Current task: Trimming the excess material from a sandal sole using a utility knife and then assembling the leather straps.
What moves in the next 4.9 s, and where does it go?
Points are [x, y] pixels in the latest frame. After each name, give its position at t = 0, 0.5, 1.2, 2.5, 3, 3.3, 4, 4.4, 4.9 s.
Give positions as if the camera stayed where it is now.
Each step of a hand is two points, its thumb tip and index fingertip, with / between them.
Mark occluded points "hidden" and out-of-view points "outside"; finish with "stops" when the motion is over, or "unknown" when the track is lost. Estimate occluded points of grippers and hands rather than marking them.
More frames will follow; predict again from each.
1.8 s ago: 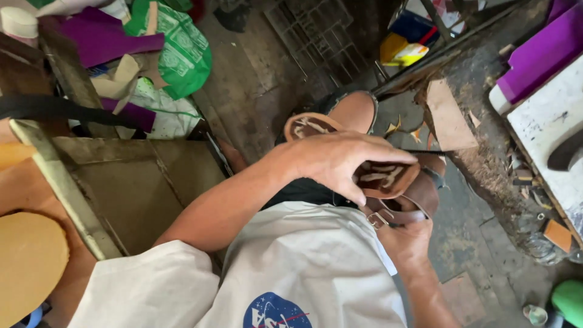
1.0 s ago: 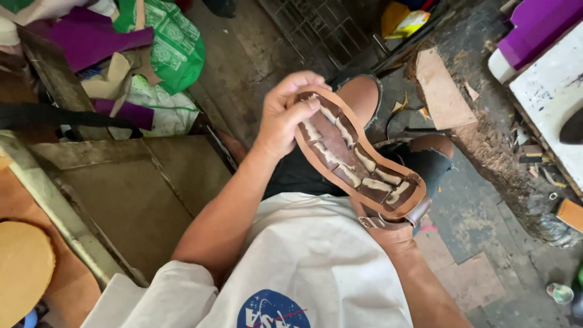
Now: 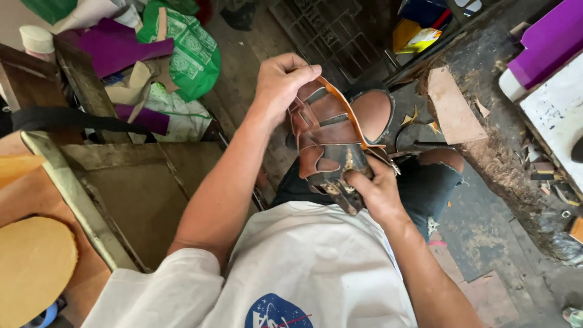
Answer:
brown leather sandal: [332, 128] [359, 144] [375, 156] [393, 141] [393, 140] [388, 136] [403, 142] [369, 152] [367, 158]
dark shoe last: [343, 175] [367, 184] [377, 200] [380, 188] [375, 183] [371, 176] [383, 180] [365, 203] [375, 221]
left hand: [320, 69]/[311, 77] [357, 91]/[350, 96] [385, 107]/[377, 110] [375, 186]/[395, 158] [356, 162]/[383, 156] [362, 141]/[361, 136] [378, 148]/[379, 140] [352, 97]/[354, 80] [362, 94]/[367, 105]
right hand: [346, 175]/[348, 172] [372, 183]/[375, 187] [383, 200]/[385, 201] [385, 187]/[388, 190] [381, 187]/[383, 193] [385, 175]/[383, 188] [394, 188]/[391, 194] [374, 207]/[379, 201] [378, 212]/[372, 197]

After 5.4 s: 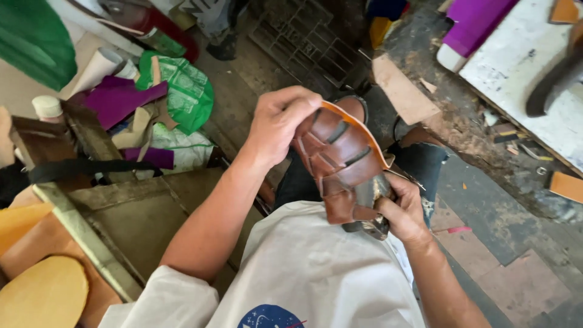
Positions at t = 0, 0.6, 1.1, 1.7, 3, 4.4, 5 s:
brown leather sandal: [339, 157] [345, 151] [325, 156] [337, 160] [332, 145] [332, 86] [336, 52]
dark shoe last: [370, 205] [358, 184] [318, 176] [324, 187] [353, 173] [341, 134] [351, 106]
left hand: [318, 102]/[326, 102] [337, 128]/[340, 116] [332, 139]/[312, 148] [334, 154]/[314, 161] [319, 108]/[323, 96] [323, 87]/[320, 67] [301, 172]/[295, 74]
right hand: [376, 207]/[369, 186] [357, 193]/[365, 174] [317, 169]/[326, 158] [326, 193]/[341, 179] [354, 173]/[359, 167] [327, 149]/[340, 115] [340, 134]/[314, 149]

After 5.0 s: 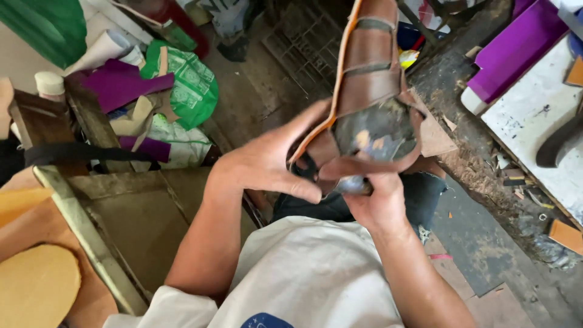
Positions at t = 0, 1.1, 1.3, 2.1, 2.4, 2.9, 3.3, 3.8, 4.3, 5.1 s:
brown leather sandal: [369, 82] [353, 93] [347, 106] [338, 165] [347, 177] [348, 169] [340, 165] [340, 138] [338, 147] [340, 169]
dark shoe last: [375, 135] [340, 155] [337, 172] [321, 201] [321, 211] [319, 204] [318, 199] [321, 189] [316, 190] [314, 213]
metal cobbler's hammer: [561, 141] [561, 141] [561, 141] outside outside [542, 168] [442, 186] [494, 139] hidden hidden
left hand: [320, 193]/[326, 96] [324, 175]/[322, 139] [297, 149]/[317, 76] [324, 164]/[359, 97] [351, 170]/[387, 107] [367, 166]/[382, 102] [363, 142]/[375, 85] [346, 143]/[362, 80] [336, 148]/[355, 98] [339, 165]/[376, 105]
right hand: [360, 159]/[331, 170] [331, 173]/[347, 166] [336, 192]/[347, 183] outside outside [532, 278]/[557, 258] [449, 202]/[468, 213] [498, 198]/[484, 195] [545, 225]/outside outside

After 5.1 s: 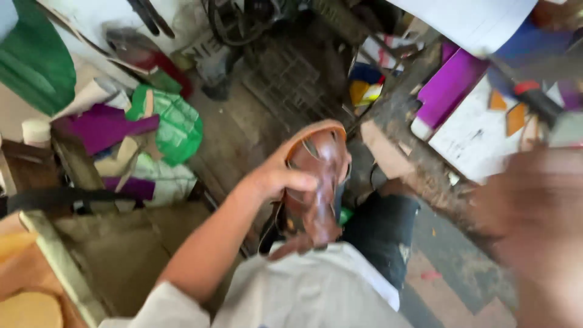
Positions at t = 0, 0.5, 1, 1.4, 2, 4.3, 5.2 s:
brown leather sandal: [314, 182] [314, 170] [320, 164] [311, 165] [316, 160] [323, 146] [310, 167]
dark shoe last: [293, 223] [307, 242] [313, 250] [309, 250] [316, 212] [312, 199] [290, 212]
metal cobbler's hammer: hidden hidden [412, 140] [447, 138] [383, 140] [561, 136] hidden
left hand: [312, 178]/[341, 125] [303, 166]/[351, 123] [301, 159]/[358, 106] [292, 135]/[339, 90] [329, 130]/[328, 94] [335, 155]/[333, 80] [302, 180]/[327, 138]

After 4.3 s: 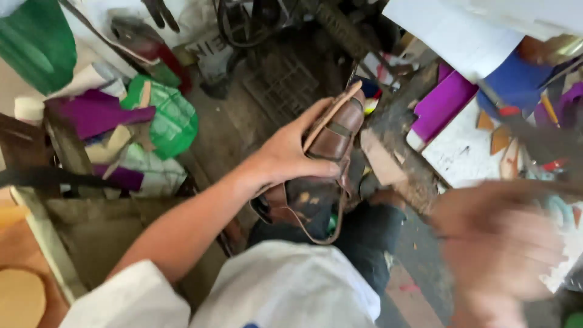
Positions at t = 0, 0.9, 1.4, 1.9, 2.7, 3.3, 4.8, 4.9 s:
brown leather sandal: [326, 150] [311, 170] [313, 178] [322, 164] [326, 169] [322, 137] [339, 149] [332, 159]
dark shoe last: [312, 199] [288, 211] [286, 214] [293, 205] [314, 243] [335, 210] [353, 200] [350, 203]
metal cobbler's hammer: [537, 150] hidden hidden [415, 126] [476, 154] [482, 168] stops
left hand: [337, 159]/[339, 90] [304, 181]/[327, 144] [318, 179]/[345, 135] [316, 169]/[360, 117] [316, 142]/[360, 127] [303, 103]/[337, 93] [338, 179]/[316, 183] [332, 175]/[303, 176]
right hand: [481, 204]/[492, 199] [463, 178]/[471, 185] [505, 179]/[493, 192] [438, 190]/[446, 208] [482, 171]/[504, 177] [393, 213]/[399, 207] [346, 222]/[366, 184] [344, 228]/[360, 189]

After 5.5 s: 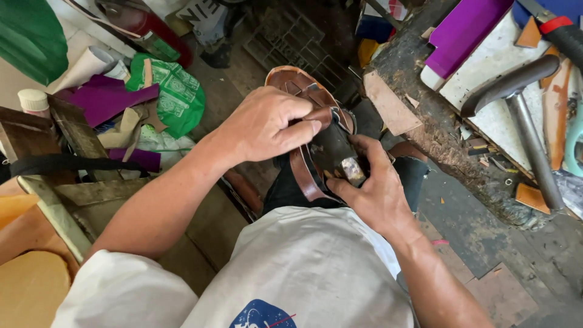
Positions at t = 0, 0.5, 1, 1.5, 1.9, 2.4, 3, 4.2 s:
brown leather sandal: [314, 109] [309, 104] [307, 80] [340, 45] [345, 35] [326, 26] [323, 35] [313, 119]
dark shoe last: [337, 155] [335, 166] [319, 148] [342, 130] [352, 116] [323, 112] [326, 120] [343, 191]
left hand: [320, 125]/[284, 132] [279, 116]/[273, 114] [291, 130]/[301, 107] [301, 115]/[310, 76] [302, 108]/[307, 61] [283, 102]/[292, 56] [284, 105]/[294, 62] [267, 51]/[290, 52]
right hand: [332, 183]/[350, 141] [322, 173]/[348, 131] [313, 163]/[335, 137] [333, 150]/[391, 107] [310, 132]/[342, 93] [316, 134]/[336, 111] [324, 145]/[329, 118] [334, 185]/[356, 142]

